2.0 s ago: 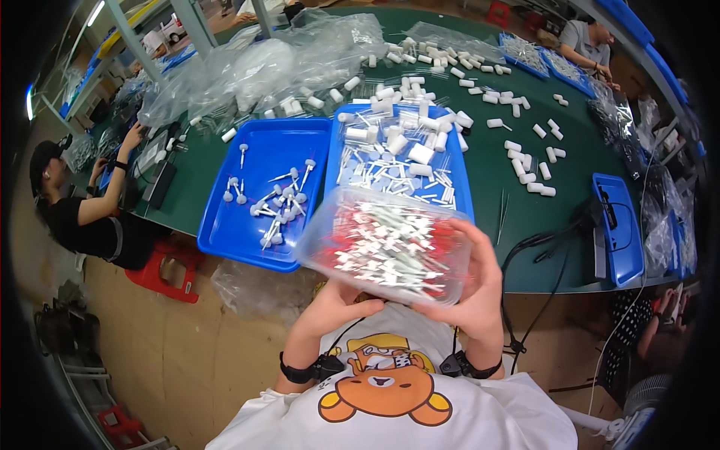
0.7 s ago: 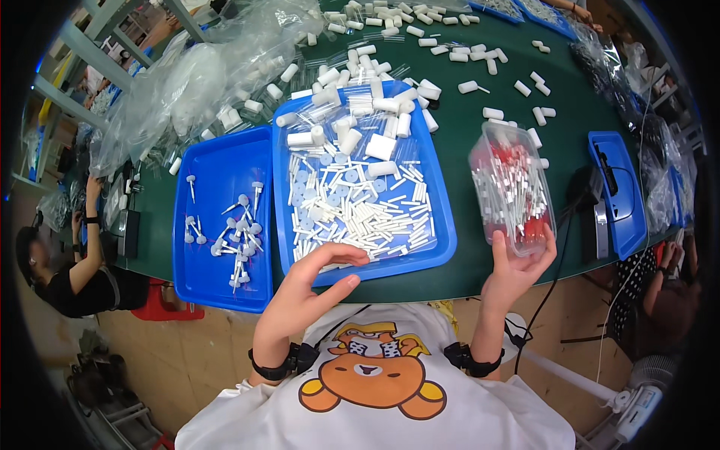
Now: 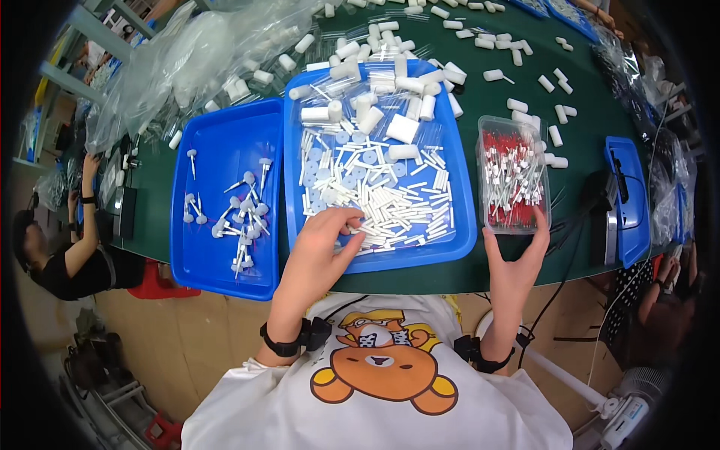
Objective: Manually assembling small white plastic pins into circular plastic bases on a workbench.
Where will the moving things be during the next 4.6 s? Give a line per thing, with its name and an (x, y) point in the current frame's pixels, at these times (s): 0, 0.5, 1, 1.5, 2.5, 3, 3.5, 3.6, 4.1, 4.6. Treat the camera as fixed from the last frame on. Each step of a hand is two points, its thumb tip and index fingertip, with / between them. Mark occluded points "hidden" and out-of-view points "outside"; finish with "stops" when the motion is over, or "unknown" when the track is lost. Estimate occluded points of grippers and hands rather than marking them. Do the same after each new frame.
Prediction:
pale round plastic base: hidden hidden hidden (332, 194) (382, 238) (380, 237) (396, 254) (400, 254) (396, 263) (385, 278)
white pin with red wires: hidden hidden hidden (426, 249) (423, 244) (415, 254) (413, 258) (417, 257) (407, 261) (394, 274)
left hand: (359, 238)/(360, 217) (360, 242)/(366, 222) (313, 212)/(310, 192) (333, 210)/(329, 187) (375, 255)/(381, 224) (377, 252)/(380, 218) (387, 272)/(400, 240) (389, 271)/(402, 240) (386, 278)/(395, 252) (376, 287)/(381, 265)
right hand: (488, 232)/(540, 206) (439, 265)/(443, 235) (423, 273)/(426, 244) (434, 269)/(429, 249) (429, 248)/(425, 228) (426, 258)/(421, 238) (408, 264)/(415, 242) (409, 268)/(419, 249) (409, 274)/(408, 263) (394, 283)/(390, 280)

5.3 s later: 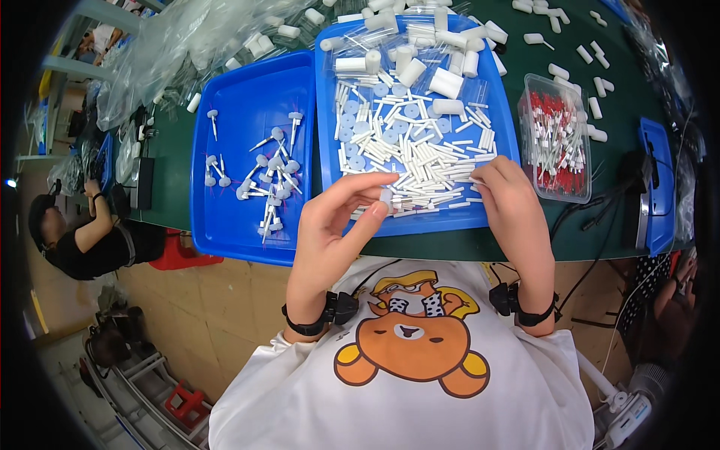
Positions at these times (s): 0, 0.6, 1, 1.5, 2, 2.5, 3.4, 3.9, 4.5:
pale round plastic base: (386, 199) (393, 208) (401, 214) (410, 227) (411, 227) hidden hidden hidden hidden
white pin with red wires: (398, 199) (404, 210) (411, 216) (420, 227) (421, 228) hidden hidden hidden hidden
thin white plastic tube: (476, 180) (472, 208) (459, 213) (437, 228) (430, 230) hidden hidden hidden hidden
left hand: (385, 212)/(394, 182) (389, 207)/(401, 192) (396, 212)/(407, 203) (405, 202)/(409, 240) (412, 199)/(413, 245) (408, 222)/(406, 240) (312, 190)/(302, 173) (376, 172)/(372, 153) (383, 173)/(377, 147)
right hand: (486, 191)/(481, 178) (478, 216)/(474, 201) (463, 223)/(462, 207) (443, 232)/(442, 219) (436, 246)/(433, 225) (429, 243)/(430, 223) (406, 172)/(402, 148) (399, 170)/(398, 148) (449, 194)/(443, 182)

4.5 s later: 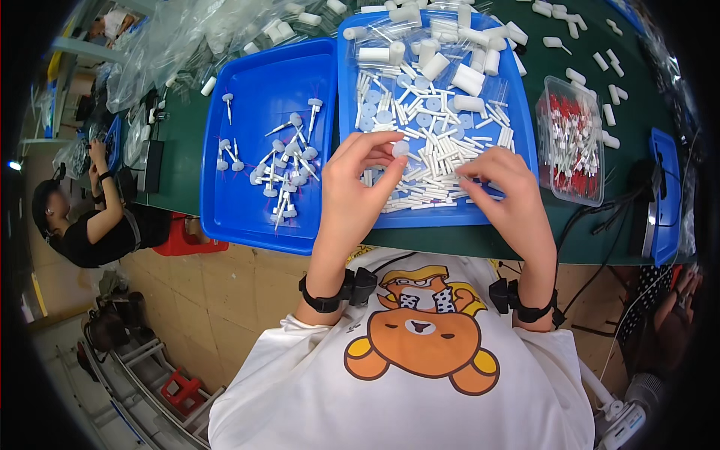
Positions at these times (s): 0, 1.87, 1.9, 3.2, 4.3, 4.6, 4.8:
pale round plastic base: (401, 148) (415, 186) (415, 186) (429, 199) (435, 208) stops
white pin with red wires: (461, 180) (462, 182) (463, 182) (444, 198) (449, 211) (443, 208) (440, 212)
left hand: (404, 163)/(399, 138) (406, 197)/(412, 167) (406, 198)/(413, 168) (423, 211)/(430, 178) (424, 222)/(435, 192) stops
right hand: (468, 189)/(463, 176) (475, 195)/(470, 178) (475, 195)/(471, 177) (455, 210)/(454, 194) (488, 178)/(468, 174) (449, 222)/(449, 198) (443, 222)/(443, 212)

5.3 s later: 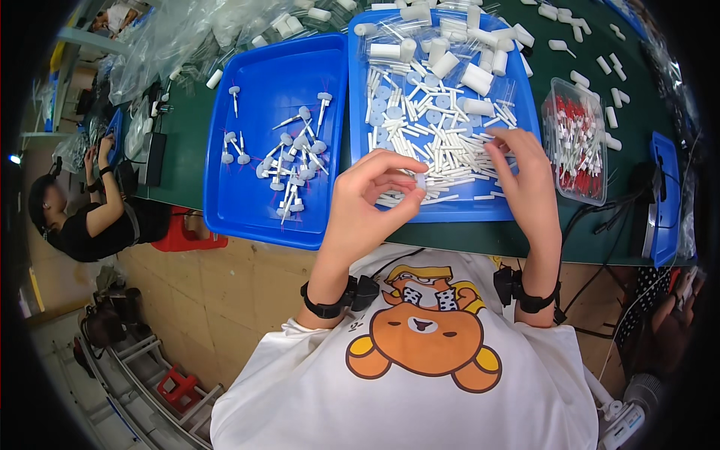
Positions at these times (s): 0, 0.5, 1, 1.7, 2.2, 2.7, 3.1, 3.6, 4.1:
pale round plastic base: (421, 181) (409, 171) (401, 174) (401, 172) (426, 182) (421, 189) (397, 213) hidden hidden
white pin with red wires: (432, 182) (423, 177) (412, 174) (412, 172) (436, 183) (430, 191) (407, 209) hidden hidden
thin white plastic tube: hidden (492, 131) (469, 170) (466, 174) (450, 183) hidden hidden hidden hidden
left hand: (414, 195)/(421, 169) (406, 182)/(407, 161) (394, 167)/(401, 165) (393, 163)/(399, 167) (420, 175)/(420, 176) (417, 175)/(418, 186) (396, 195)/(394, 218) (238, 263)/(242, 223) outside
right hand: (487, 154)/(489, 141) (494, 139)/(498, 134) (473, 178)/(476, 169) (471, 181)/(474, 171) (456, 188)/(462, 179) (446, 204)/(445, 191) (419, 221)/(419, 209) (455, 225)/(453, 213) (455, 287)/(445, 274)

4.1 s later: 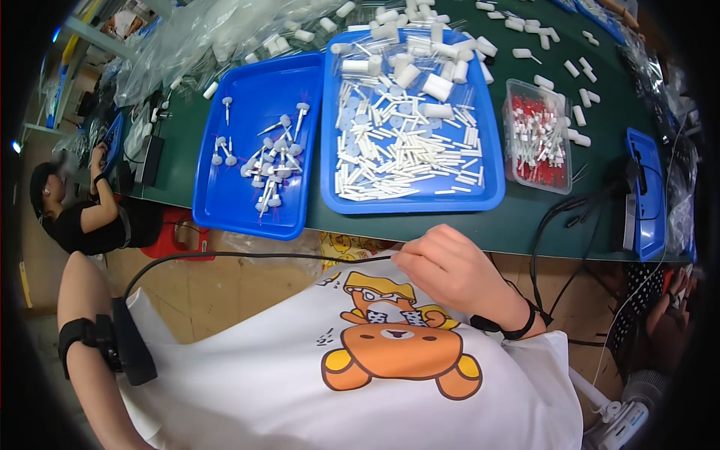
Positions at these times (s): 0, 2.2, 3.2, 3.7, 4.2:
left hand: outside (376, 185)/(386, 174) (389, 188)/(388, 176) (359, 157)/(358, 140) (360, 153)/(354, 140)
right hand: (416, 273)/(405, 258) (513, 193)/(515, 187) (514, 201)/(514, 194) (549, 160)/(546, 150) (532, 149)/(534, 144)

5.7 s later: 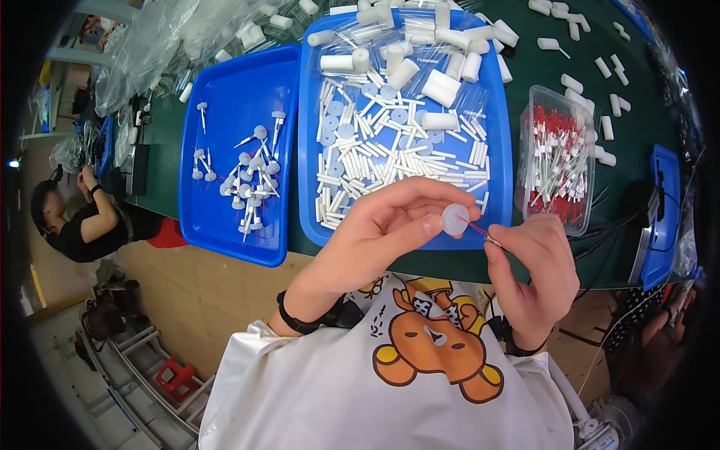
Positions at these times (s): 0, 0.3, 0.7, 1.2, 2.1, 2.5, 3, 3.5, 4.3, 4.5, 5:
pale round plastic base: (454, 218) (451, 213) (455, 225) (455, 251) (417, 221) (415, 218) (415, 218) (415, 218) (415, 218) (415, 218) hidden
white pin with red wires: (488, 237) (484, 238) (476, 241) (467, 249) (427, 221) (425, 218) (425, 218) (425, 218) (425, 218) (425, 218) hidden
pale round plastic base: hidden hidden hidden hidden hidden hidden hidden (387, 142) (378, 145) (408, 183) (424, 192)
white pin with red wires: hidden hidden hidden hidden hidden hidden (553, 174) (531, 195) (495, 207) (474, 211) (459, 214)
left hand: (436, 219)/(463, 194) (432, 214)/(457, 187) (443, 236)/(460, 205) (443, 267)/(454, 240) (418, 235)/(424, 210) (401, 159)/(399, 131) (414, 155)/(414, 125) (389, 148)/(388, 134) (391, 157)/(379, 133) (415, 200)/(407, 166) (422, 212)/(434, 176)
right hand: (485, 246)/(497, 231) (482, 247)/(493, 231) (479, 248)/(485, 233) (470, 262)/(475, 243) (557, 183)/(567, 167) (531, 171)/(542, 156) (550, 179)/(550, 168) (523, 203)/(526, 188) (489, 217)/(494, 198) (474, 222)/(477, 200) (465, 229)/(465, 204)

